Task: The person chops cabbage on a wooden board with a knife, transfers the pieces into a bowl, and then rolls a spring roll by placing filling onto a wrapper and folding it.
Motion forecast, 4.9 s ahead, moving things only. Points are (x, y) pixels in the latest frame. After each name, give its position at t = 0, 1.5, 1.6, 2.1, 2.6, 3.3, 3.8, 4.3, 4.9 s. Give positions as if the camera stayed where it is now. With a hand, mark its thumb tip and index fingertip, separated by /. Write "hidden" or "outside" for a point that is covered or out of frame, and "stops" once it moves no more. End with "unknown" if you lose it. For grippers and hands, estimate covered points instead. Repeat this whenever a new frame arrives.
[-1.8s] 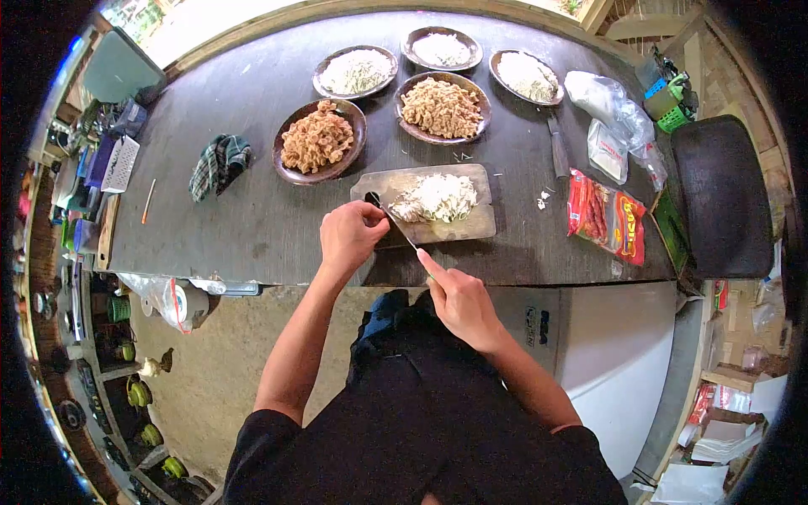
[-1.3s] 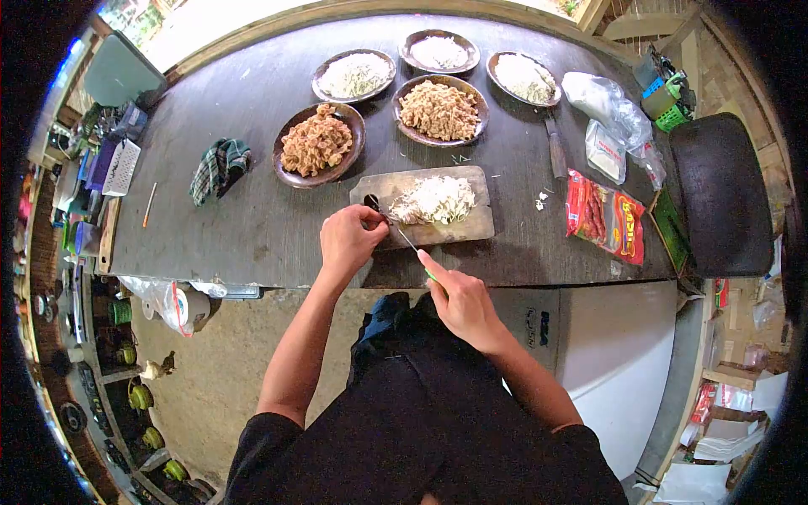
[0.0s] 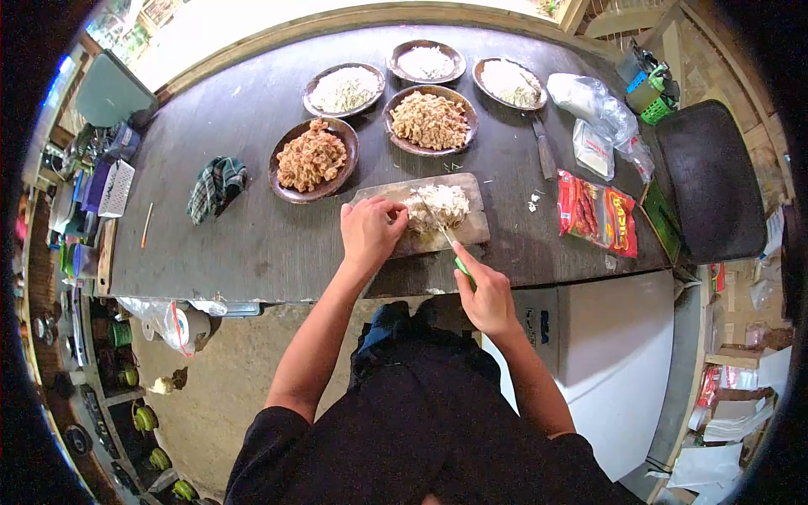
wooden cutting board: (419, 216) (430, 224) (435, 227) (438, 231) (397, 88) (377, 47) (371, 50) (361, 41) (363, 43)
green-handled knife: (448, 240) (478, 213) (482, 211) (483, 202) (452, 75) (385, 49) (413, 53) (416, 51) (407, 52)
pile of chopped white shreds: (437, 206) (442, 216) (445, 218) (446, 221) (407, 81) (392, 45) (422, 53) stops
left hand: (405, 213)/(399, 214) (377, 241)/(353, 195) (382, 248)/(354, 205) (412, 257)/(363, 218) (369, 110)/(320, 90) (366, 53)/(326, 37) (366, 55)/(328, 40) (351, 48)/(311, 31) (353, 49)/(312, 37)
right hand: (459, 273)/(458, 242) (478, 254)/(490, 248) (483, 255)/(494, 247) (496, 253)/(502, 247) (468, 115)/(475, 106) (406, 79)/(397, 58) (429, 77)/(424, 61) (427, 73)/(426, 54) (424, 78)/(418, 61)

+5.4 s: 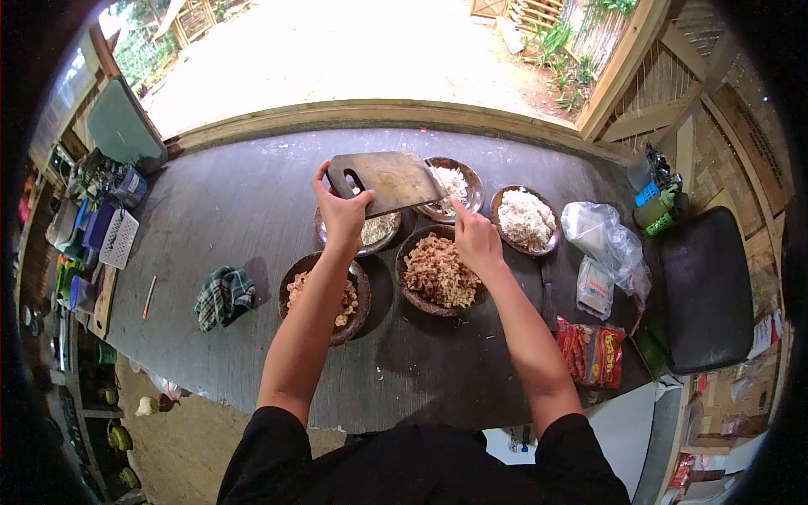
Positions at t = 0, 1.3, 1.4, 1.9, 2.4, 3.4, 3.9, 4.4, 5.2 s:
wooden cutting board: (384, 183) (386, 207) (400, 243) (439, 376) (443, 370) stops
green-handled knife: (444, 193) (474, 224) (486, 255) (491, 376) (515, 358) (508, 355) stops
clear plastic wrapper packet: (595, 288) (595, 288) (595, 288) (595, 288) (595, 288) (595, 288) (595, 287) (594, 284) (609, 296)
left hand: (373, 192)/(331, 164) (369, 227)/(320, 191) (377, 266)/(324, 223) (424, 403)/(382, 358) (425, 411)/(390, 351) (568, 337)/(575, 331) (579, 302)/(581, 297) (578, 298)/(578, 293) (607, 292)/(605, 286)
right hand: (459, 218)/(453, 198) (478, 239)/(484, 225) (489, 269)/(495, 258) (486, 410)/(496, 390) (515, 391)/(526, 371) (603, 320)/(604, 312) (597, 307)/(598, 300) (596, 306)/(595, 297) (615, 303)/(615, 297)

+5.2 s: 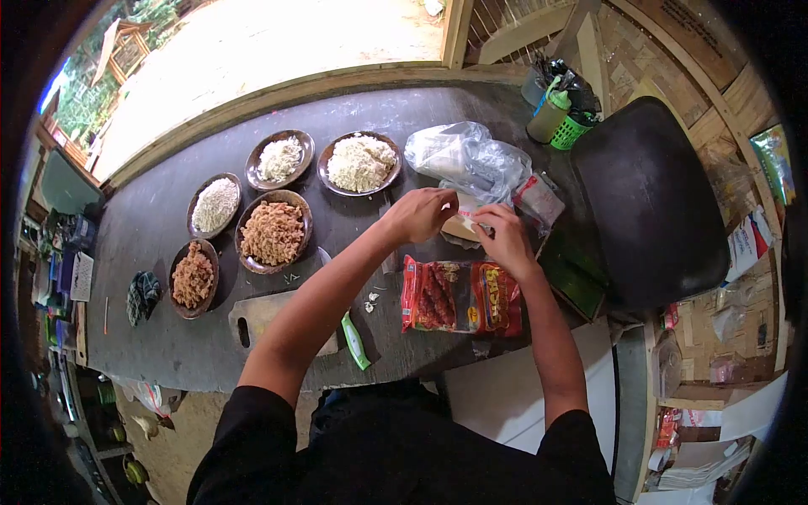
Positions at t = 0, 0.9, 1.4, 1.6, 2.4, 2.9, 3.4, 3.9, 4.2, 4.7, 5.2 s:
white spring roll wrapper: (460, 222) (274, 342) (276, 340) (274, 338) (277, 337) (276, 338) stops
clear plastic wrapper packet: (468, 221) (449, 219) stops
left hand: (451, 215)/(450, 209) (252, 323)/(251, 321) (258, 319)/(258, 315) (259, 316)/(260, 311) (264, 315)/(264, 311) (265, 315)/(264, 313) (256, 316)/(253, 317) (254, 333)/(255, 330) (256, 325)/(256, 328) stops
right hand: (476, 227)/(475, 221) (278, 319)/(278, 312) (279, 317)/(277, 313) (280, 316)/(277, 313) (282, 316)/(283, 312) (284, 318)/(284, 313) (285, 323)/(283, 321) (283, 334)/(277, 325) (283, 324)/(282, 318) stops

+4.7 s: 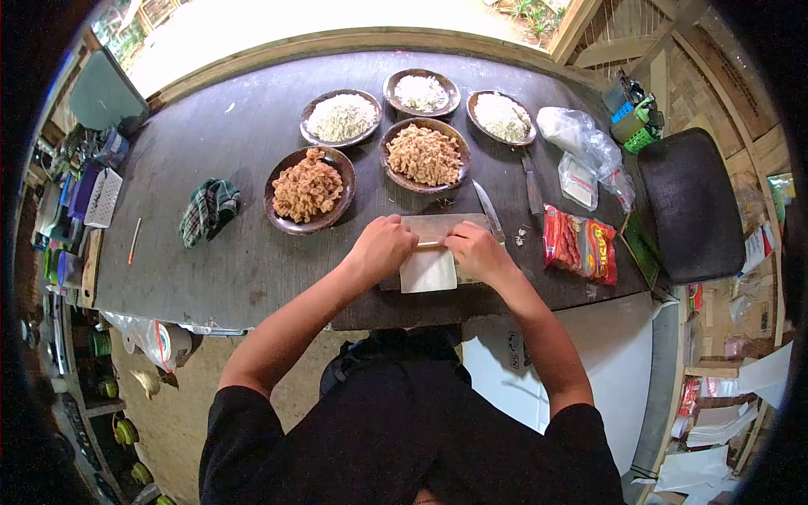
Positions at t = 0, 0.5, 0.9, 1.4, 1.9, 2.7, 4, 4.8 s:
left hand: (406, 250)/(404, 249) (411, 249)/(407, 250) (411, 241)/(407, 240) (414, 245)/(411, 245) (417, 252)/(409, 254) (422, 252)/(414, 247) (423, 258)/(419, 253) (425, 259)/(422, 254)
right hand: (449, 247)/(446, 244) (447, 249)/(447, 245) (448, 246)/(446, 242) (448, 249)/(445, 243) (451, 257)/(445, 250) (452, 259)/(447, 252) stops

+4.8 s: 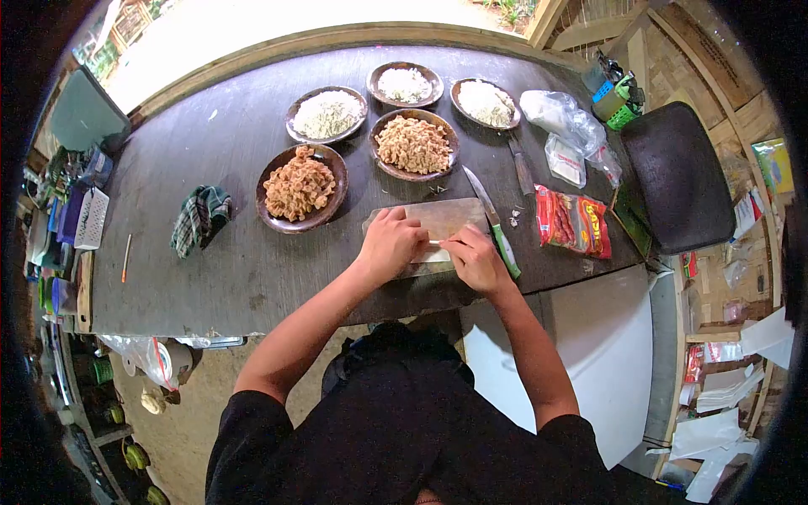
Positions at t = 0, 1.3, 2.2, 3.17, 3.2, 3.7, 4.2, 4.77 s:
green-handled knife: (494, 221) (494, 221) (492, 218) (465, 270) (463, 269) (442, 270) (439, 259) (448, 265)
white spring roll wrapper: (433, 250) (435, 256) (440, 263) (412, 234) stops
left hand: (424, 247)/(420, 241) (426, 260)/(421, 256) (446, 264)/(438, 260) (420, 236)/(411, 234) stops
right hand: (450, 249)/(445, 244) (449, 257)/(447, 254) (494, 247)/(498, 232) (470, 294)/(471, 267) (469, 297)/(469, 269) (453, 310)/(452, 280) (449, 294)/(446, 263) (459, 301)/(455, 271)

